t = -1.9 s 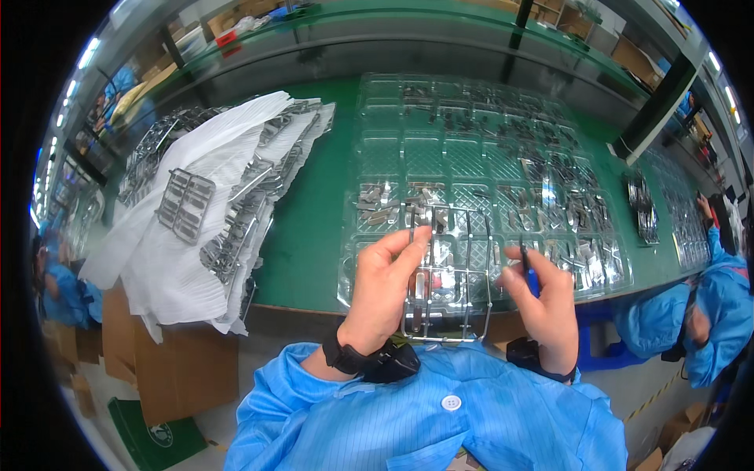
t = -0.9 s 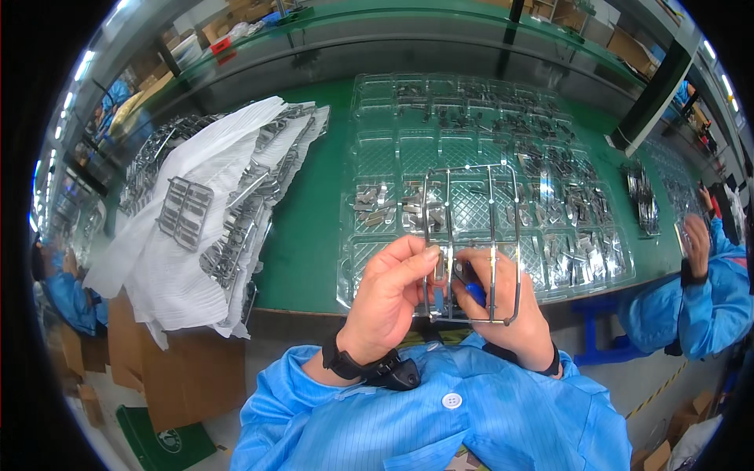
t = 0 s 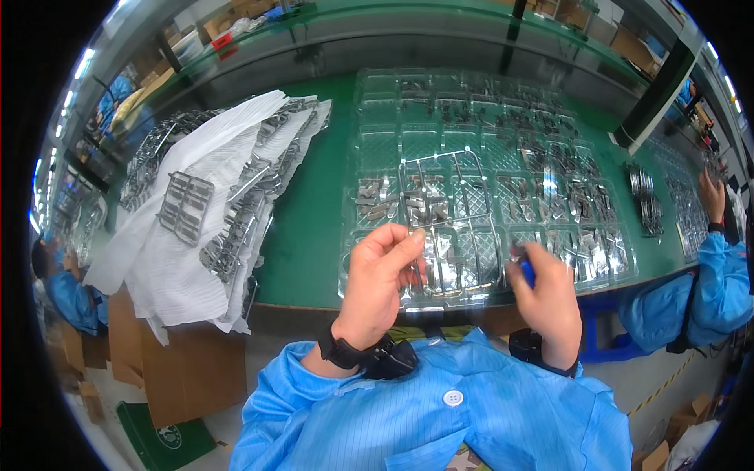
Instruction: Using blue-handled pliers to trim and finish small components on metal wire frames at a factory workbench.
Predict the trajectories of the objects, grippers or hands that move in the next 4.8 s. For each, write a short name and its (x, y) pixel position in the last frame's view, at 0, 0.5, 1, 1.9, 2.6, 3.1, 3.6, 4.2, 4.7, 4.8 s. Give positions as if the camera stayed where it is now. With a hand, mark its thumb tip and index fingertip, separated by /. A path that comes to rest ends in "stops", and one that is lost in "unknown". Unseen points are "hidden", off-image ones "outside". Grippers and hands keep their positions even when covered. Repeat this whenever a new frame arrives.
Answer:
blue-handled pliers: (525, 268) (532, 248) (468, 287) (488, 290) (585, 319) (587, 353) (520, 336) (514, 332) (577, 310) (601, 299)
nearly bare metal wire frame: (451, 225) (454, 219) (458, 216) (453, 228) (533, 315) (555, 353) hidden hidden hidden hidden
metal wire frame with small components: (185, 207) (185, 207) (185, 207) (185, 207) (185, 207) (185, 207) (185, 207) (190, 200) (118, 227) (165, 236)
left hand: (420, 234)/(421, 243) (436, 250)/(436, 257) (427, 240)/(431, 252) (429, 237)/(435, 252) (485, 303)/(480, 316) (504, 344)/(507, 335) (412, 328)/(421, 311) (214, 217)/(191, 191) (116, 250)/(106, 208) (310, 263)/(298, 188)
right hand: (510, 267)/(518, 259) (504, 246)/(504, 242) (459, 291)/(462, 263) (485, 295)/(491, 277) (562, 325)/(551, 306) (577, 347)/(575, 349) (527, 325)/(529, 319) (520, 300)/(519, 301) (633, 312)/(634, 301) (609, 293)/(600, 262)

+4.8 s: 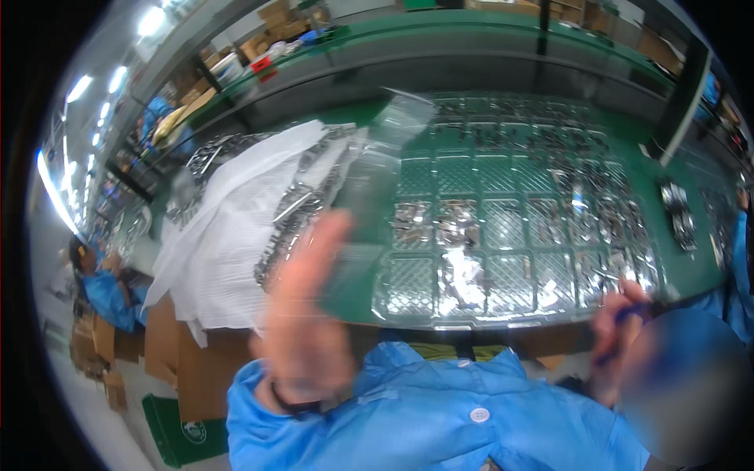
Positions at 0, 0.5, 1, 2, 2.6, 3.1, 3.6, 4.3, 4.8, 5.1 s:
blue-handled pliers: (624, 320) (550, 273) (500, 278) (455, 266) (533, 278) (551, 310) (554, 307) (558, 310) (592, 292) (576, 281)
metal wire frame with small components: (201, 264) (490, 296) (439, 302) (373, 297) (391, 284) (516, 320) (521, 318) (518, 322) (510, 301) (517, 286)
left hand: (327, 293)/(313, 230) (449, 272)/(435, 237) (417, 253)/(428, 254) (356, 265)/(357, 263) (377, 255)/(381, 251) (521, 272)/(525, 276) (523, 273)/(524, 276) (522, 277)/(526, 278) (499, 248)/(506, 243) (520, 277)/(519, 274)
right hand: (631, 314)/(624, 281) (511, 286)/(519, 261) (463, 295)/(461, 273) (443, 271)/(444, 242) (514, 282)/(524, 261) (530, 312)/(543, 279) (538, 304)/(547, 273) (543, 307)/(553, 272) (562, 303)/(569, 281) (550, 287)/(554, 278)

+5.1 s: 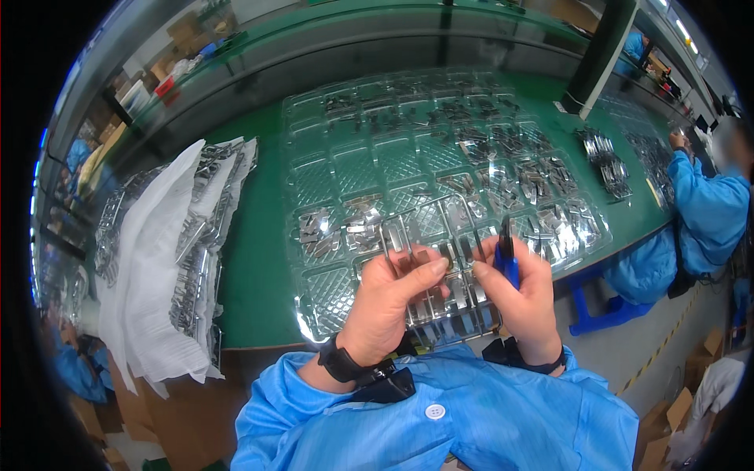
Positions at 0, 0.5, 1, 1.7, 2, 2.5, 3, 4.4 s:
blue-handled pliers: (507, 257) (482, 288) (491, 291) (500, 253) (485, 289) (482, 292) (514, 278) (479, 300)
metal wire frame with small components: (441, 273) (440, 282) (441, 284) (432, 254) (429, 251) (432, 253) (422, 252) (429, 239)
left hand: (441, 263)/(441, 260) (430, 257)/(436, 261) (435, 260)/(438, 257) (434, 264)/(437, 260) (427, 259)/(434, 258) (433, 263)/(438, 262) (426, 258)/(430, 247) (428, 258)/(435, 264)
right hand: (478, 267)/(481, 257) (469, 293)/(468, 253) (483, 296)/(490, 279) (476, 264)/(476, 255) (474, 291)/(475, 256) (470, 296)/(464, 262) (505, 282)/(511, 268) (465, 300)/(464, 263)

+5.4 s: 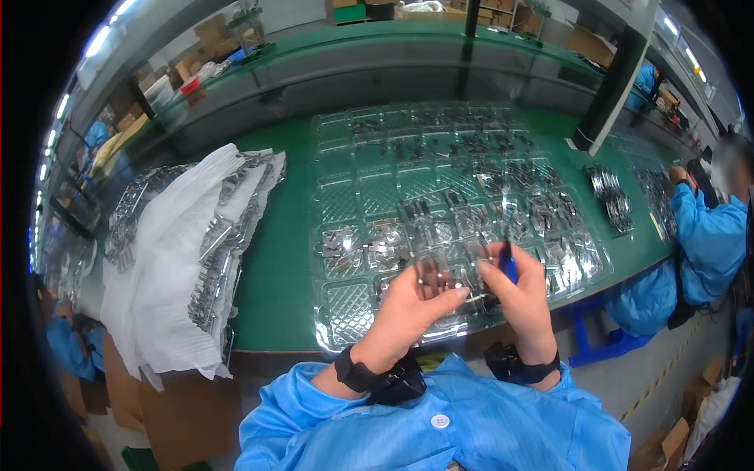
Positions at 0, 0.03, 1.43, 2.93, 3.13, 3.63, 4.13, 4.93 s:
blue-handled pliers: (508, 261) (510, 263) (481, 309) (493, 302) (533, 284) (546, 265) (480, 296) (484, 317)
metal wire frame with small components: (451, 258) (451, 256) (483, 326) (484, 317) (479, 321) (492, 291) (469, 299) (478, 305)
left hand: (462, 290)/(449, 263) (455, 283)/(446, 260) (436, 276)/(450, 267) (440, 270)/(447, 261) (436, 267)/(435, 251) (465, 262)/(465, 268) (427, 270)/(436, 272) (435, 272)/(441, 278)
right hand: (477, 265)/(480, 255) (482, 269)/(484, 258) (463, 312)/(463, 276) (494, 310)/(500, 298) (522, 286)/(526, 274) (524, 265)/(521, 254) (468, 309)/(471, 275) (467, 324)/(463, 284)

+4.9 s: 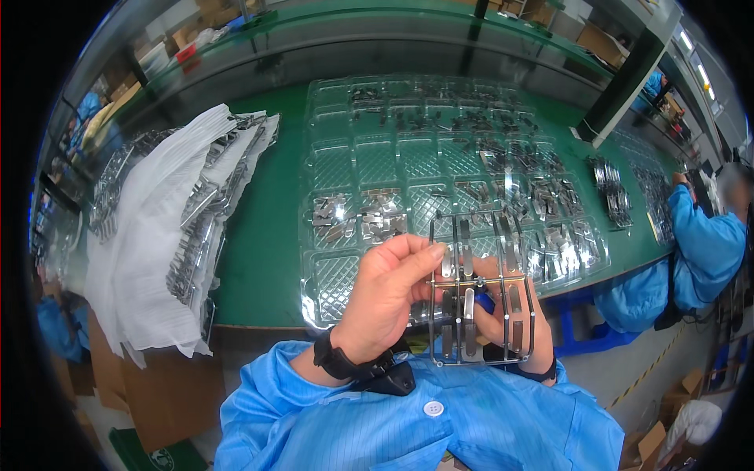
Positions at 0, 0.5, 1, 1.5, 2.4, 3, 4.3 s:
blue-handled pliers: (483, 299) (483, 300) (484, 297) (487, 299) (537, 257) (482, 294) (527, 260)
metal wire frame with small components: (481, 285) (480, 276) (484, 281) (484, 288) (465, 239) (474, 240) (461, 235)
right hand: (464, 305)/(463, 262) (466, 299)/(465, 261) (466, 299)/(466, 254) (467, 303)/(469, 261) (506, 255)/(511, 237) (463, 295)/(465, 261) (500, 263)/(497, 252)

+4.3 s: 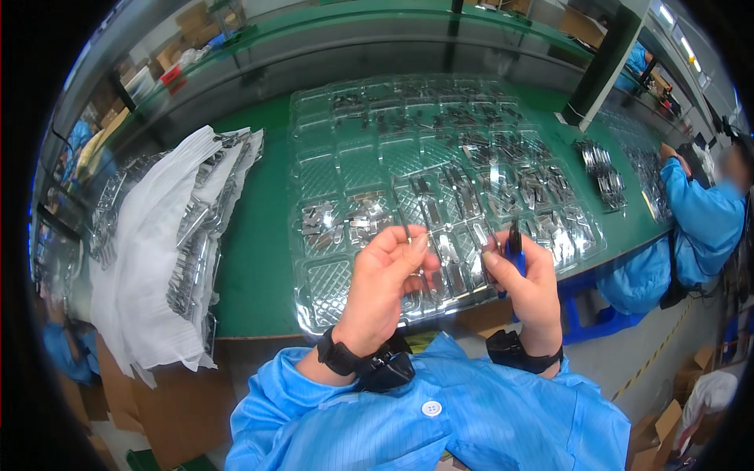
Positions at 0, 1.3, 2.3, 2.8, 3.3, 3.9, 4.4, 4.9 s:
blue-handled pliers: (515, 251) (468, 296) (527, 240) (530, 260) (527, 264) (541, 273) (473, 282) (473, 289)
metal wire frame with small components: (445, 232) hidden (452, 222) (435, 249) (459, 223) (436, 255) (441, 309) (442, 316)
right hand: (488, 257)/(484, 245) (458, 295)/(457, 268) (504, 238)/(508, 223) (495, 264)/(496, 234) (485, 274)/(496, 231) (506, 281)/(510, 265) (455, 281)/(456, 253) (458, 286)/(453, 253)

